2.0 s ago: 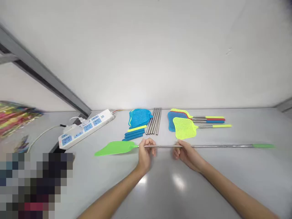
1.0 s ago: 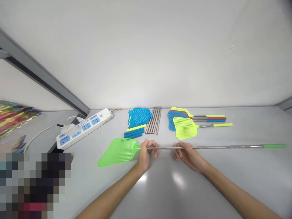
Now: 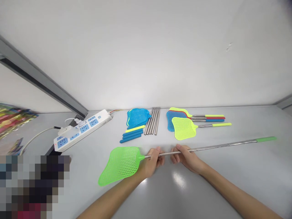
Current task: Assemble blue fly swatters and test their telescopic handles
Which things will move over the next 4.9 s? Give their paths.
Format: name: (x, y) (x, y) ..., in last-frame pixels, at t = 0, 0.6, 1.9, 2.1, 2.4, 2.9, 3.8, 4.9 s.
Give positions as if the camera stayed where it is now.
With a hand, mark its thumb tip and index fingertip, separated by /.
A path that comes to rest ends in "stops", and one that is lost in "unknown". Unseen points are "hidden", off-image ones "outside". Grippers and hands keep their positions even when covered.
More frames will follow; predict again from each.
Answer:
green telescopic fly swatter: (178, 153) (177, 151) (179, 150) (179, 151) (183, 153) (183, 151) (183, 149) (184, 148)
left hand: (158, 147)/(162, 165) (160, 145)/(162, 161) (152, 141)/(158, 160) (153, 141)/(157, 161) (159, 145)/(160, 165) (158, 142)/(161, 162) (158, 142)/(162, 157) (159, 142)/(162, 156)
right hand: (177, 145)/(180, 162) (176, 143)/(179, 158) (177, 144)/(179, 160) (177, 144)/(179, 161) (175, 146)/(177, 163) (176, 144)/(178, 160) (178, 142)/(179, 156) (178, 142)/(179, 155)

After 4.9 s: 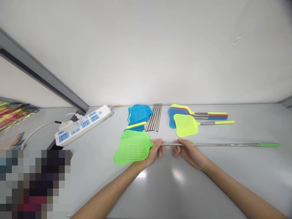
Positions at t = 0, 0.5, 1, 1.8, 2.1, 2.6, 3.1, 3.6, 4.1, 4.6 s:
left hand: (161, 138)/(163, 152) (160, 139)/(163, 152) (161, 139)/(164, 152) (161, 138)/(164, 153) (161, 139)/(164, 152) (162, 139)/(164, 153) (162, 139)/(164, 153) (162, 139)/(164, 153) (163, 141)/(165, 158) (162, 144)/(163, 162)
right hand: (179, 138)/(181, 152) (179, 138)/(181, 152) (179, 139)/(181, 152) (179, 139)/(181, 152) (179, 139)/(181, 152) (179, 139)/(181, 152) (179, 139)/(181, 152) (179, 139)/(181, 152) (179, 139)/(179, 152) (179, 141)/(180, 158)

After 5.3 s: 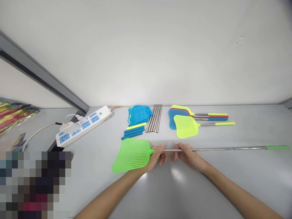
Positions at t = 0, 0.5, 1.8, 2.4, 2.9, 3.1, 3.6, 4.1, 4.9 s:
green telescopic fly swatter: (188, 150) (186, 148) (185, 147) (185, 147) (185, 148) (186, 148) (187, 150) (183, 147) (176, 144)
left hand: (163, 144)/(165, 163) (163, 143)/(165, 160) (164, 143)/(166, 159) (164, 143)/(166, 159) (164, 143)/(166, 159) (164, 143)/(167, 161) (165, 146)/(168, 163) (161, 140)/(163, 156) (152, 136)/(159, 152)
right hand: (178, 143)/(177, 158) (178, 141)/(178, 156) (178, 141)/(177, 154) (179, 141)/(178, 154) (178, 141)/(178, 154) (179, 141)/(178, 156) (178, 143)/(178, 161) (180, 141)/(185, 154) (187, 135)/(192, 150)

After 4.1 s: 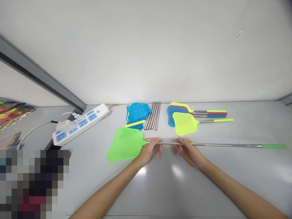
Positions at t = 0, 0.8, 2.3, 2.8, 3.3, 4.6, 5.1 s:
green telescopic fly swatter: (182, 144) (174, 141) (178, 140) (174, 141) (174, 141) (174, 146) (175, 148)
left hand: (159, 138)/(161, 153) (150, 134)/(158, 149) (152, 134)/(164, 132) (157, 136)/(168, 145) (159, 137)/(168, 147) (159, 141)/(162, 158) (162, 145)/(163, 161)
right hand: (179, 138)/(184, 151) (185, 132)/(190, 147) (183, 133)/(189, 148) (181, 134)/(186, 150) (181, 134)/(185, 149) (180, 137)/(183, 153) (182, 136)/(186, 153)

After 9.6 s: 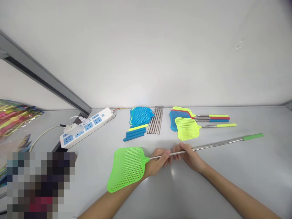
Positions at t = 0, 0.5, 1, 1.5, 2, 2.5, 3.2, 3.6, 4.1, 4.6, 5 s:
green telescopic fly swatter: (182, 152) (181, 152) (181, 152) (182, 154) (183, 157) (183, 158) (182, 157) stops
right hand: (179, 142)/(181, 159) (179, 142)/(181, 158) (180, 142)/(182, 157) (180, 144)/(185, 160) (180, 146)/(184, 164) (179, 148)/(182, 166) (177, 148)/(180, 166) (177, 148)/(178, 166) (176, 147)/(178, 164) stops

